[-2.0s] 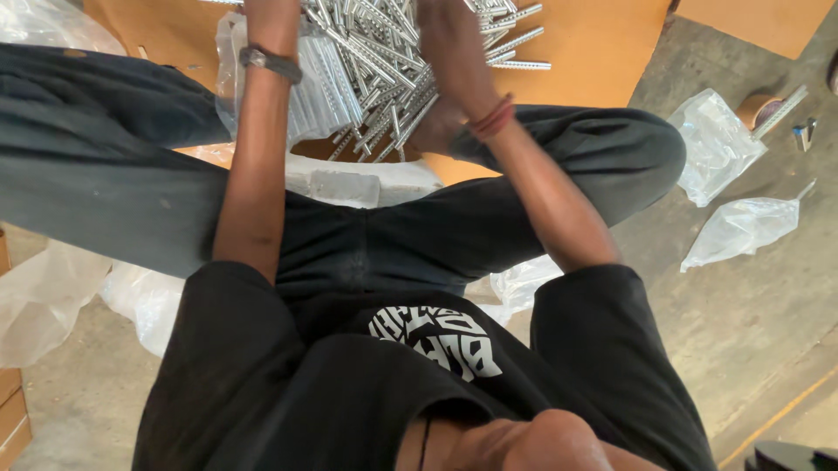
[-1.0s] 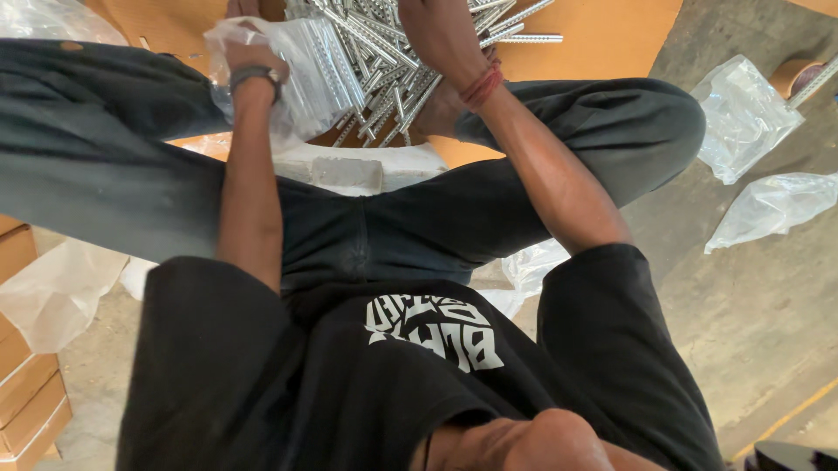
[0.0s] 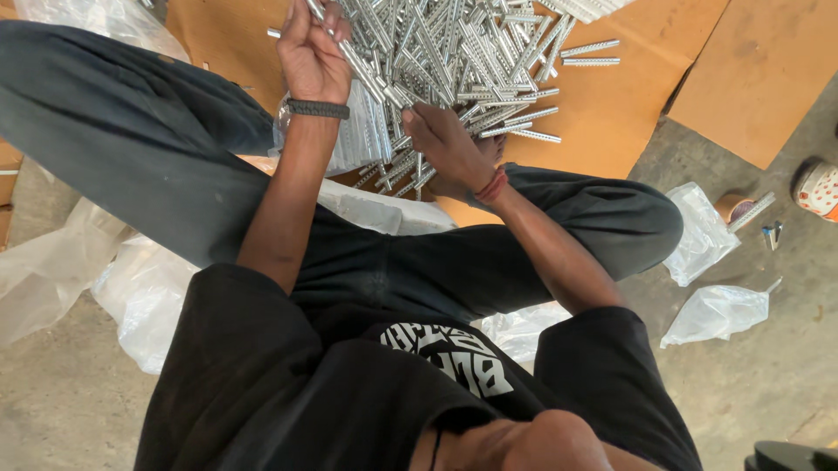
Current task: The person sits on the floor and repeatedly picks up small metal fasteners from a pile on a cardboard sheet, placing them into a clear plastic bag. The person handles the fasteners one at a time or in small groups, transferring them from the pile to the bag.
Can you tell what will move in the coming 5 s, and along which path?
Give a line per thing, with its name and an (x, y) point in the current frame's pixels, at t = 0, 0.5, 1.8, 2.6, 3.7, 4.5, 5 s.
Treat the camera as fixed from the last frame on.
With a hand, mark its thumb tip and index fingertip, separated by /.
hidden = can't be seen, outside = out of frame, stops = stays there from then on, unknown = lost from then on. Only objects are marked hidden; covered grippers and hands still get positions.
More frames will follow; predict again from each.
dark metal hand tool: (403, 105) (408, 106) (458, 98) (510, 81) (464, 77) (398, 118) (394, 121)
bunch of silver metal rods: (343, 47) (357, 56) (401, 84) hidden hidden hidden hidden
bunch of silver metal rods: hidden hidden hidden hidden (286, 71) (334, 65) (325, 52)
left hand: (298, 0)/(308, 8) (308, 13)/(324, 20) (409, 87)/(399, 89) (333, 66)/(337, 57) (287, 20)/(263, 24) outside/(274, 5) outside/(279, 14)
right hand: (406, 113)/(416, 137) (406, 114)/(423, 135) (449, 107)/(459, 103) (501, 80)/(518, 103) (467, 86)/(488, 106) (392, 125)/(409, 129) (405, 124)/(415, 152)

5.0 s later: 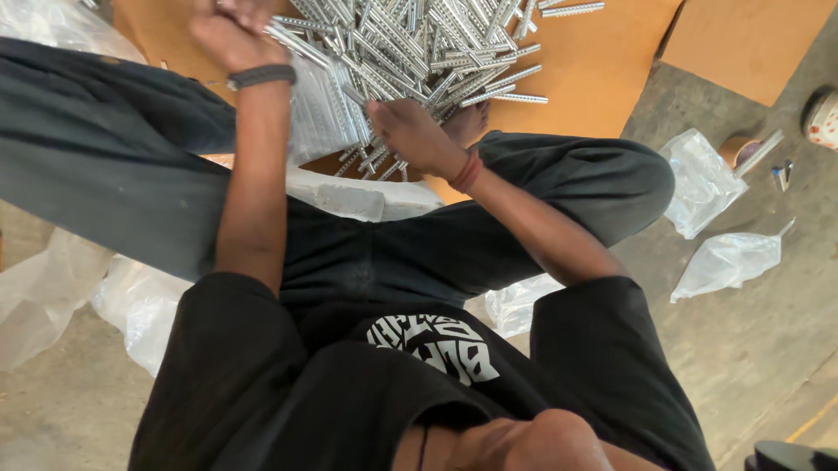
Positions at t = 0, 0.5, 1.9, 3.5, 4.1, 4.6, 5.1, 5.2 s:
dark metal hand tool: (359, 99) (367, 150) (364, 108) (449, 59) hidden hidden hidden hidden
clear plastic bag of rods: (321, 107) (310, 107) (317, 110) (317, 110) (317, 110) (313, 114) (307, 112) (277, 106)
bunch of silver metal rods: hidden hidden (246, 72) (293, 73) hidden hidden hidden hidden
left hand: outside (268, 48)/(256, 43) (245, 37)/(216, 42) (376, 64)/(354, 71) (270, 97)/(271, 89) (303, 84)/(290, 78) (270, 78)/(257, 72) (237, 83)/(234, 74)
right hand: (370, 102)/(386, 131) (371, 155)/(395, 162) (371, 120)/(393, 127) (454, 60)/(469, 67) (470, 39)/(481, 58) unknown

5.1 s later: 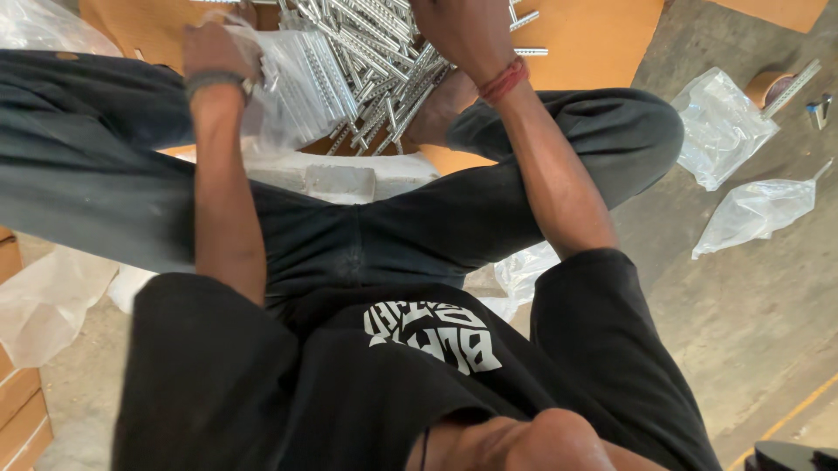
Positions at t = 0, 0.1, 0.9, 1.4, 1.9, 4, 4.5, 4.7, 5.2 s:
dark metal hand tool: hidden hidden outside outside (399, 39) hidden hidden hidden (394, 17)
clear plastic bag of rods: (291, 86) (260, 83) (260, 83) (260, 83) (260, 83) (298, 72) (300, 73) (302, 76) (309, 100)
bunch of silver metal rods: hidden hidden outside (303, 7) (344, 50) hidden hidden hidden hidden
bunch of silver metal rods: hidden hidden hidden hidden hidden hidden hidden (285, 69) (298, 18)
left hand: (246, 53)/(231, 47) (210, 61)/(205, 52) outside/(292, 12) (307, 11)/(292, 32) (339, 48)/(326, 56) (278, 22)/(299, 44) (287, 45)/(281, 48) (281, 47)/(277, 46) (329, 22)/(304, 29)
right hand: outside/(429, 3) outside outside outside (398, 45)/(403, 45) unknown

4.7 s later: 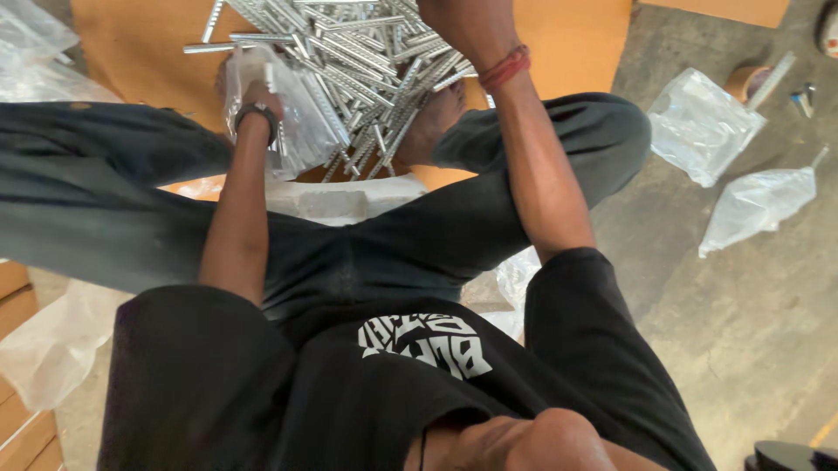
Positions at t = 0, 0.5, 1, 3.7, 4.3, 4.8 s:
dark metal hand tool: hidden (360, 42) (342, 34) hidden (352, 56) (304, 82)
clear plastic bag of rods: (291, 110) (292, 128) (292, 128) (296, 121) (290, 114) (290, 114)
bunch of silver metal rods: (274, 105) (275, 53) (286, 53) hidden hidden hidden
bunch of silver metal rods: hidden hidden hidden (295, 92) (297, 71) (226, 52)
left hand: (269, 85)/(266, 84) (304, 54)/(282, 63) (306, 50)/(287, 63) (303, 81)/(283, 72) (329, 79)/(307, 76) (144, 20)/(171, 20)

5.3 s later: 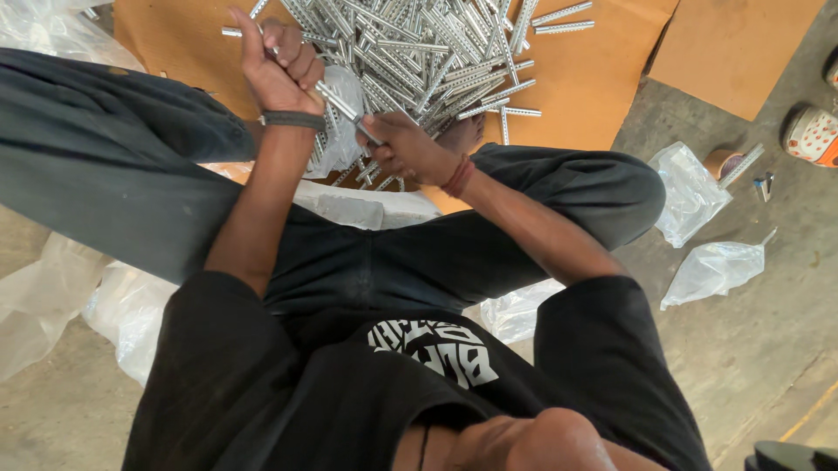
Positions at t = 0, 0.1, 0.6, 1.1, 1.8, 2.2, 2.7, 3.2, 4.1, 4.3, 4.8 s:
dark metal hand tool: (369, 131) (371, 135) (425, 48) (416, 42) (379, 111) (384, 111) (384, 127) (426, 73) (429, 79) (421, 74) (383, 78)
clear plastic bag of rods: (334, 124) (334, 124) (334, 124) (327, 126) (347, 141) (347, 141) (347, 141) (347, 141) (329, 122) (327, 127) (344, 134)
bunch of silver metal rods: hidden hidden hidden (330, 103) (284, 59) (303, 72) (329, 78) hidden hidden hidden hidden
bunch of silver metal rods: hidden hidden hidden hidden hidden hidden hidden hidden hidden (303, 115) (285, 39)
left hand: (227, 14)/(269, 44) (223, 6)/(262, 37) (312, 34)/(306, 39) (342, 102)/(313, 89) (240, 23)/(268, 36) (253, 45)/(282, 53) (281, 38)/(310, 54) unknown
right hand: (361, 116)/(369, 137) (368, 115)/(370, 143) (436, 62)/(431, 89) (418, 49)/(419, 74) (390, 121)/(407, 131) (381, 118)/(397, 127) (377, 117)/(384, 142) (430, 60)/(417, 86) (432, 53)/(424, 73) (424, 52)/(412, 73) (391, 90)/(399, 111)

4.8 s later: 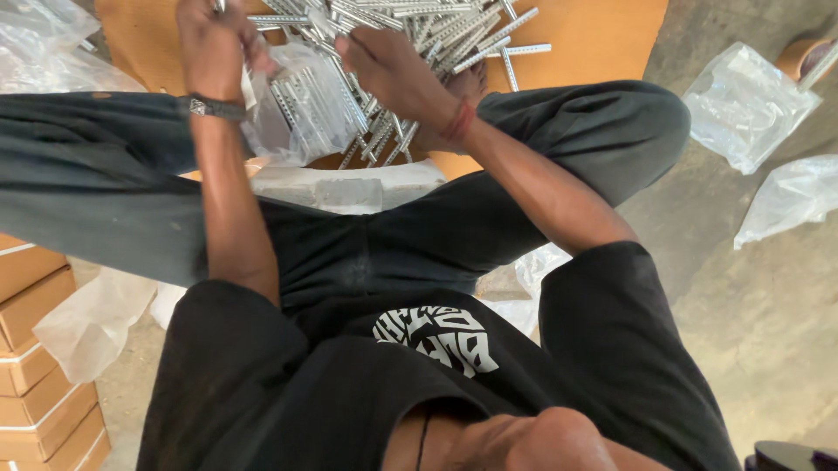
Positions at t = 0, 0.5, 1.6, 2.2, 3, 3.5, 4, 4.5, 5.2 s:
dark metal hand tool: (330, 30) (338, 81) (353, 14) (357, 33) (422, 13) (388, 25) (352, 38) (318, 50) (357, 10)
bunch of silver metal rods: (220, 10) (277, 46) hidden (269, 17) hidden hidden hidden hidden hidden
bunch of silver metal rods: hidden hidden hidden hidden hidden (304, 81) (290, 106) (260, 48) outside
left hand: (240, 10)/(241, 26) (212, 7)/(234, 7) unknown
right hand: (341, 43)/(361, 68) (333, 89)/(358, 99) (353, 30)/(378, 53) (352, 47)/(380, 55) outside/(418, 25) (394, 22)/(398, 36) (386, 37)/(380, 44) (328, 64)/(355, 85) (341, 16)/(356, 11)

